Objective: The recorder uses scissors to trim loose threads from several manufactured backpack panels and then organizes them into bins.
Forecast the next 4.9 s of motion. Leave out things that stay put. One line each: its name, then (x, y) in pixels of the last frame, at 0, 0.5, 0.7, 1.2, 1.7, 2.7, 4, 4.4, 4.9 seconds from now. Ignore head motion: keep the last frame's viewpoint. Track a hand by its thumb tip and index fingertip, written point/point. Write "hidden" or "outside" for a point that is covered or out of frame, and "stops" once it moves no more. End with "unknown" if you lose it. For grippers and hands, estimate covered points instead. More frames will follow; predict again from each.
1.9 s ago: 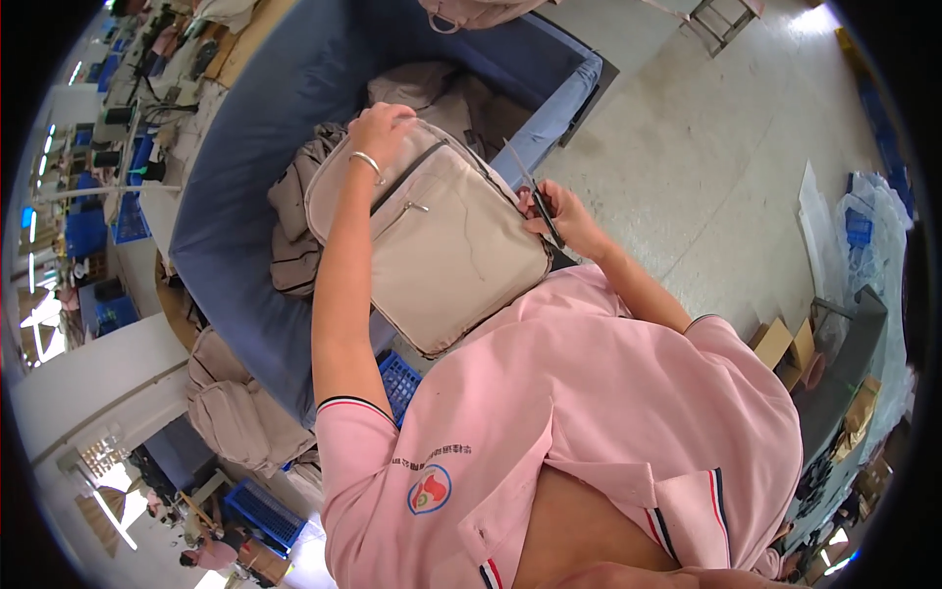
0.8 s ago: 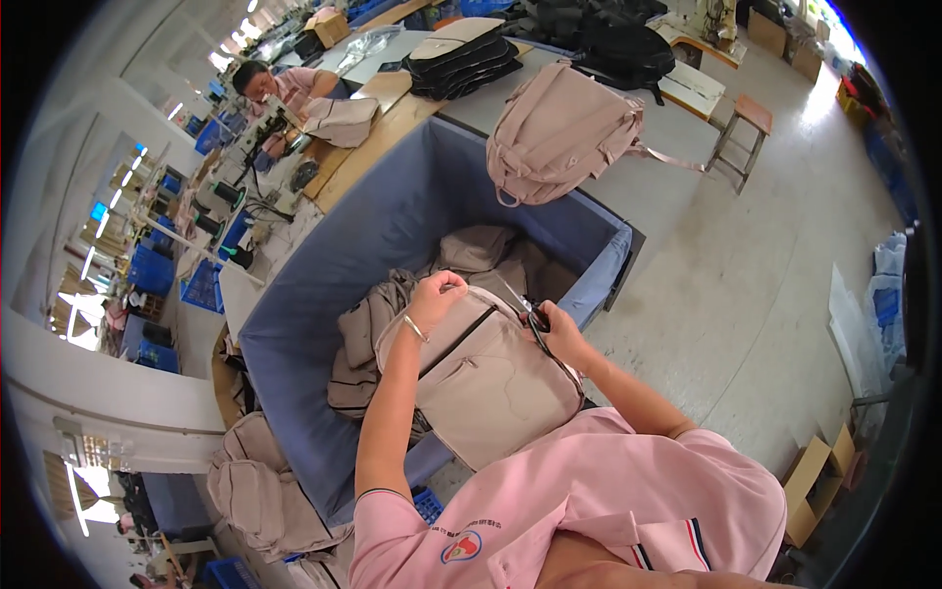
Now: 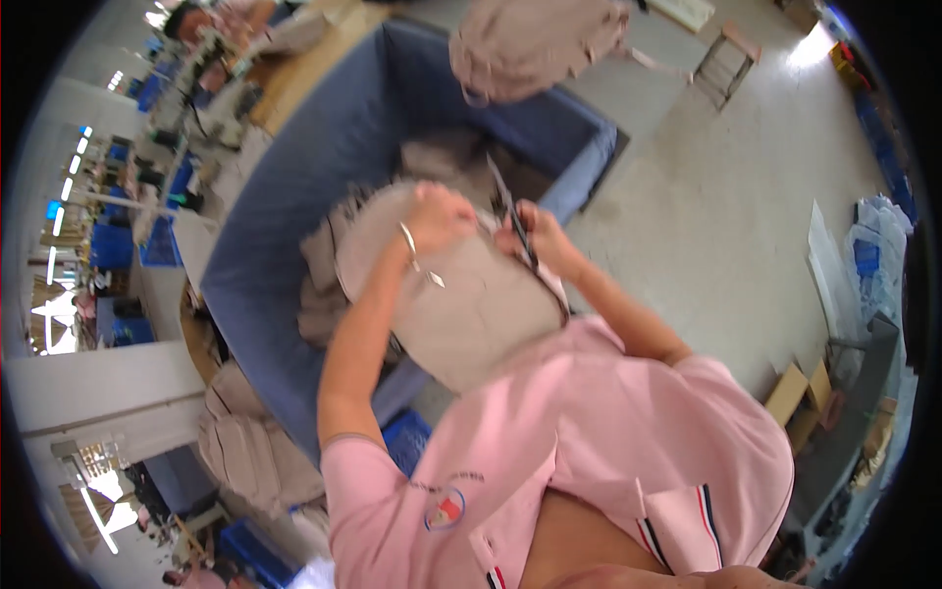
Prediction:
black-handled scissors: (511, 211) (560, 281) (547, 279) (536, 278) (532, 275) (527, 275) (564, 263) (587, 270) (505, 281)
beige zippered backpack panel: (449, 287) (454, 292) (453, 293) (449, 293) (449, 294) (448, 292) (453, 284) (445, 281) (429, 346)
left hand: (467, 231)/(467, 224) (447, 228)/(444, 223) (448, 231)/(446, 225) (447, 229)/(443, 226) (449, 234)/(444, 229) (458, 235)/(454, 232) (426, 357)/(429, 352) (393, 344)/(393, 340) (393, 319)/(393, 317)
right hand: (500, 241)/(510, 229) (550, 307)/(575, 284) (540, 306)/(568, 288) (529, 305)/(562, 293) (526, 301)/(556, 285) (520, 302)/(551, 290) (545, 271)/(565, 280) (581, 261)/(568, 269) (513, 300)/(528, 259)

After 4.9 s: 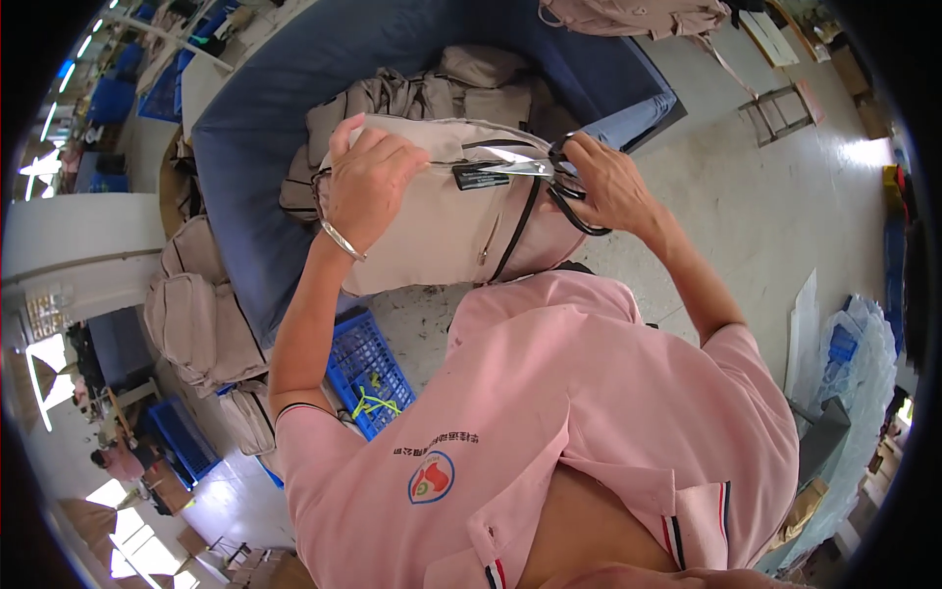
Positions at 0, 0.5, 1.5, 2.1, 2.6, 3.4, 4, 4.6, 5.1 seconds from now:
black-handled scissors: (548, 171) (522, 161) (509, 174) (504, 186) (540, 191) (548, 212) (538, 153) (609, 158) (596, 200)
beige zippered backpack panel: (449, 206) (453, 190) (436, 188) (431, 200) (397, 227) (442, 218) (462, 212) (510, 202) (506, 201)
left hand: (419, 164)/(419, 162) (429, 155)/(429, 152) (404, 143)/(399, 141) (359, 127)/(363, 125) (272, 206)/(284, 207) (506, 267)/(501, 269) (542, 266)/(537, 265) (449, 225)/(435, 246) (446, 225)/(435, 244)
right hand: (551, 192)/(578, 158) (536, 187)/(552, 155) (515, 196)/(537, 175) (513, 200)/(523, 187) (534, 201)/(548, 186) (531, 235)/(563, 235) (533, 175)/(551, 172) (585, 166)/(593, 169) (580, 216)/(612, 214)

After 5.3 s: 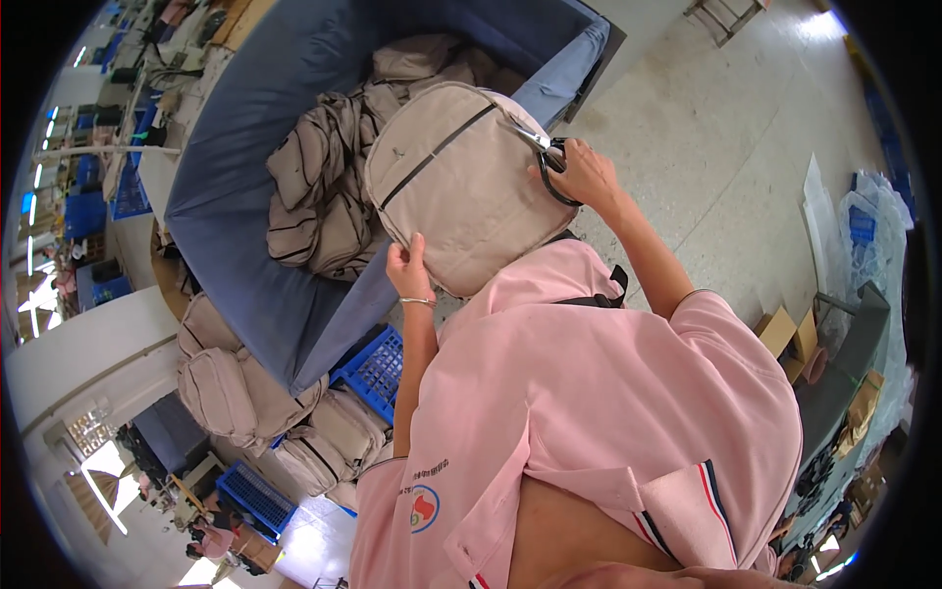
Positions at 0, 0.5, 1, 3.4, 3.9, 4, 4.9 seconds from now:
black-handled scissors: (545, 149) (546, 151) (560, 154) (421, 162) (425, 144) (431, 142) (341, 408)
beige zippered backpack panel: (468, 187) (467, 187) (462, 186) (379, 228) (378, 241) (377, 242) (347, 470)
left hand: (417, 233)/(412, 256) (419, 235)/(413, 257) (430, 258)/(428, 257) (340, 173)/(337, 175) (340, 178)/(328, 176) (341, 209)/(313, 221) (394, 506)/(394, 501)
right hand: (534, 172)/(571, 157) (535, 171)/(569, 170) (543, 157)/(567, 166) (436, 184)/(445, 150) (432, 166)/(440, 144) (437, 155)/(443, 140) (351, 414)/(338, 406)

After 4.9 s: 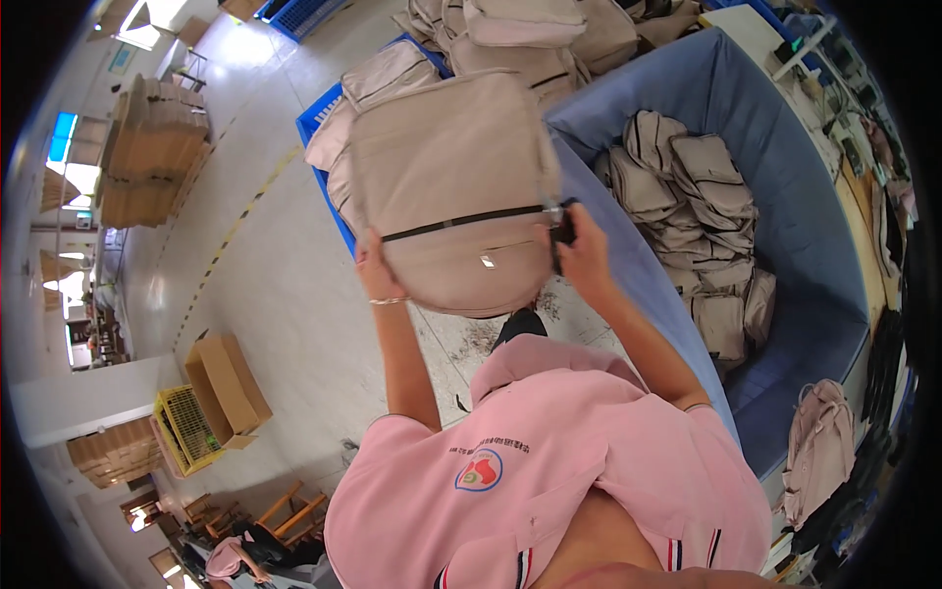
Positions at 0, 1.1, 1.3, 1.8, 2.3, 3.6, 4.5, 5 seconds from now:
black-handled scissors: (561, 224) (562, 256) (568, 270) (578, 278) (726, 348) (735, 374) (704, 323) (699, 336)
beige zippered backpack panel: (453, 191) (336, 183) (359, 173) (359, 199) (387, 181) stops
beige zippered backpack panel: hidden hidden hidden hidden hidden (657, 191) (680, 260) (666, 268)
left hand: (373, 231)/(377, 228) (330, 161)/(326, 142) (389, 183)/(361, 171) (405, 204)/(385, 200) (530, 115)/(523, 110) (646, 133)/(634, 129) (639, 341)/(631, 331) (638, 215)/(626, 196)
right hand: (549, 234)/(563, 221) (547, 256)/(555, 257) (548, 275)/(560, 275) (564, 285)/(583, 284) (713, 358)/(723, 358) (725, 381)/(732, 386) (684, 316)/(684, 337) (678, 330)/(679, 341)

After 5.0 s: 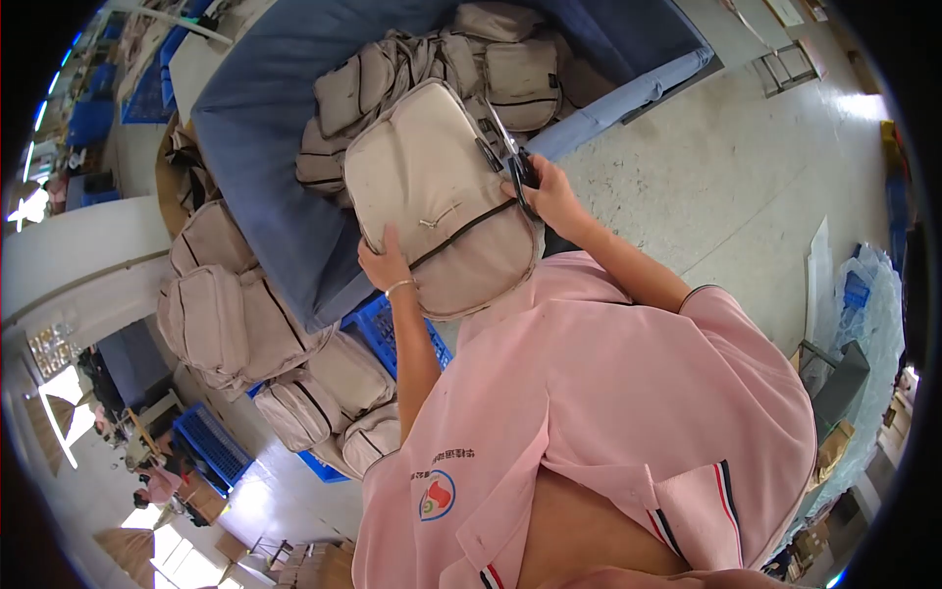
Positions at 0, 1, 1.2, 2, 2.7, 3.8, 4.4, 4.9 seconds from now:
black-handled scissors: (515, 156) (525, 200) (551, 171) (534, 217) (553, 200) (493, 120) (502, 140) (477, 152)
beige zippered backpack panel: (439, 199) (440, 194) (434, 197) (430, 211) (405, 227) (405, 225) (427, 206) (423, 211)
left hand: (386, 229)/(370, 237) (379, 245)/(372, 249) (370, 250)/(377, 256) (359, 270)/(377, 273) (326, 280)/(346, 289) (369, 162)/(359, 166) (405, 150)/(388, 143) (405, 152)/(389, 149)
right hand: (507, 188)/(521, 181) (514, 205)/(535, 208) (539, 178)/(541, 199) (523, 234)/(552, 231) (539, 211)/(555, 222) (487, 146)/(507, 132) (498, 160)/(522, 145) (485, 176)/(507, 150)

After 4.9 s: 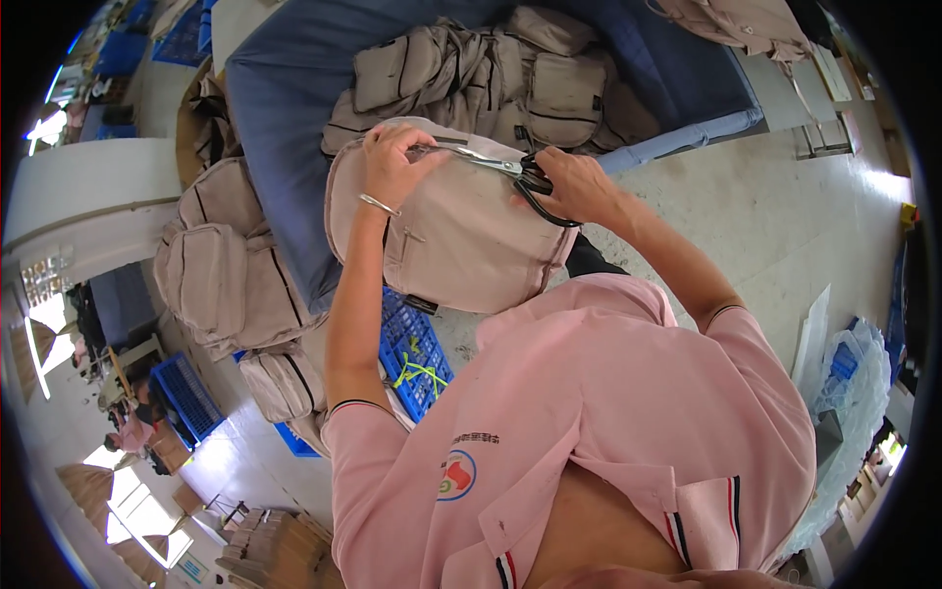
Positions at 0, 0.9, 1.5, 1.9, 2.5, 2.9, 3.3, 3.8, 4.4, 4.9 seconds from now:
black-handled scissors: (518, 171) (523, 179) (547, 177) (557, 183) (588, 217) (761, 252) (765, 266) (766, 274) (715, 173) (653, 119)
beige zippered backpack panel: (453, 221) (454, 223) (454, 216) (452, 214) (470, 222) (686, 252) (742, 270) (723, 297) (585, 283) (510, 200)
left hand: (446, 157)/(429, 150) (408, 143)/(404, 139) (406, 167)/(374, 137) (386, 243)/(373, 237) (429, 261)/(403, 233) (674, 259)/(660, 239) (750, 275)/(736, 255) (723, 291)/(703, 238) (470, 260)/(461, 212) (400, 169)/(401, 140)
right hand: (522, 198)/(548, 175) (519, 207)/(548, 183) (530, 205)/(563, 189) (540, 197)/(568, 191) (578, 210)/(577, 217) (761, 238)/(749, 239) (770, 250)/(752, 243) (762, 263)/(751, 258) (677, 199)/(692, 190) (612, 120)/(630, 126)

